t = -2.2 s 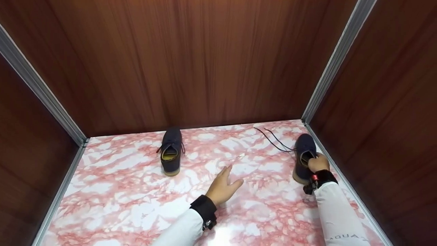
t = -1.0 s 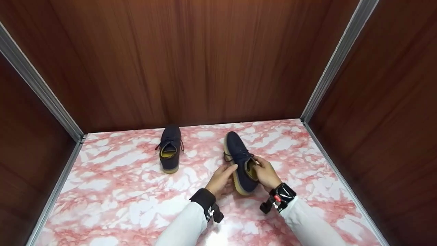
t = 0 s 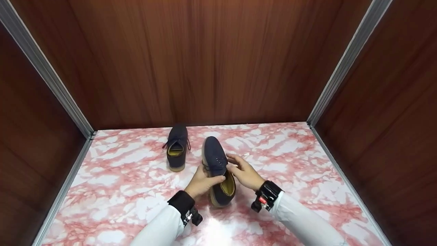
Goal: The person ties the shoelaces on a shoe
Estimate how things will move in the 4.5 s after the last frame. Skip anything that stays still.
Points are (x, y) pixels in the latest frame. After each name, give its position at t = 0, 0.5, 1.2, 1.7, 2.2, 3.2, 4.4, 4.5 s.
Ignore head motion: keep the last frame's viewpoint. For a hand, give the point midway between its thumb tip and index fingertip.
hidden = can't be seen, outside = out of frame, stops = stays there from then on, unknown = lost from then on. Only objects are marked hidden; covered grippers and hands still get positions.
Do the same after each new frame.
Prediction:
navy shoe with yellow lining: (218, 171) (218, 173) (220, 176) (217, 179) (215, 183) (217, 186) stops
dark shoelace: (217, 163) (220, 165) (220, 165) (228, 171) (227, 174) (230, 176) stops
left hand: (223, 166) (225, 169) (222, 168) (211, 169) (214, 174) (218, 181) (211, 174) (211, 175)
right hand: (229, 158) (227, 168) (229, 161) (253, 134) (268, 152) (267, 159) (256, 173) (256, 173)

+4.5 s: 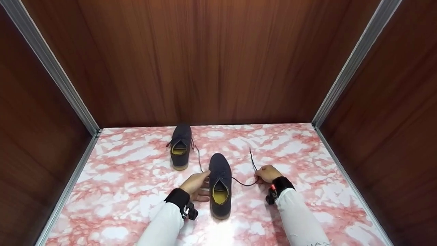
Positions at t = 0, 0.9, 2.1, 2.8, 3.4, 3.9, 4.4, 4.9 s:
left hand: (214, 174) (209, 171) (212, 152) (228, 158) (223, 164) stops
right hand: (259, 174) (260, 173) (263, 167) (263, 164) (264, 164) (265, 162) (262, 155) (255, 147)

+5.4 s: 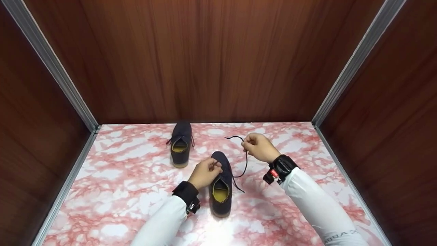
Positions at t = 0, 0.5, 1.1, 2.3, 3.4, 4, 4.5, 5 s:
dark shoelace: (234, 176) (234, 174) (228, 167) (231, 174) (231, 173) (230, 171) (230, 169) (229, 165)
right hand: (246, 143) (232, 142) (211, 150) (241, 146) (236, 172) (239, 172) stops

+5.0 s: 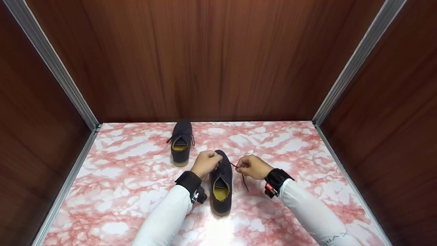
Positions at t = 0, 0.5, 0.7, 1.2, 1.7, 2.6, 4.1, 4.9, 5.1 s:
dark shoelace: (229, 164) (229, 163) (230, 164) (227, 160) (224, 158) (221, 161) (219, 163) (221, 168) (221, 170)
right hand: (240, 169) (244, 170) (245, 171) (246, 165) (241, 156) (227, 155) (226, 158) (233, 166) (233, 172)

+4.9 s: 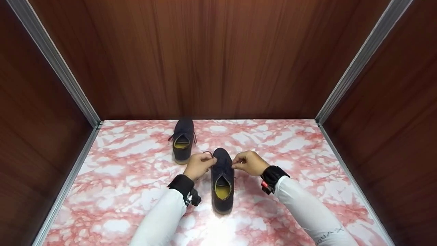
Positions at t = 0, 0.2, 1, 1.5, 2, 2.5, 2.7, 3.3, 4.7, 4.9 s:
left hand: (219, 159) (220, 159) (219, 159) (219, 160) (220, 161) (221, 161) (220, 160) (216, 153) (208, 150) (206, 151)
right hand: (236, 165) (235, 170) (243, 173) (259, 170) (254, 169) (253, 154) (253, 148) (241, 146) (259, 144) (259, 145)

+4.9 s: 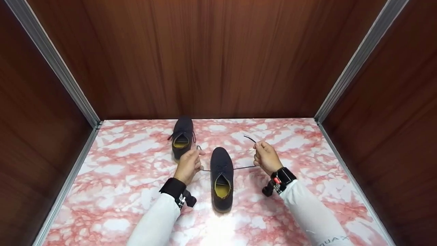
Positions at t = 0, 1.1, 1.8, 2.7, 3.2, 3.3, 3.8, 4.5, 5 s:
dark shoelace: (223, 169) (222, 173) (222, 173) (223, 172) (223, 172) (223, 172) (223, 171) (222, 171) (213, 168)
left hand: (205, 150) (200, 166) (201, 167) (206, 159) (206, 156) (207, 155) (210, 154) (207, 169) (210, 176)
right hand: (259, 143) (260, 151) (259, 151) (254, 151) (254, 151) (253, 151) (253, 151) (247, 143) (218, 145)

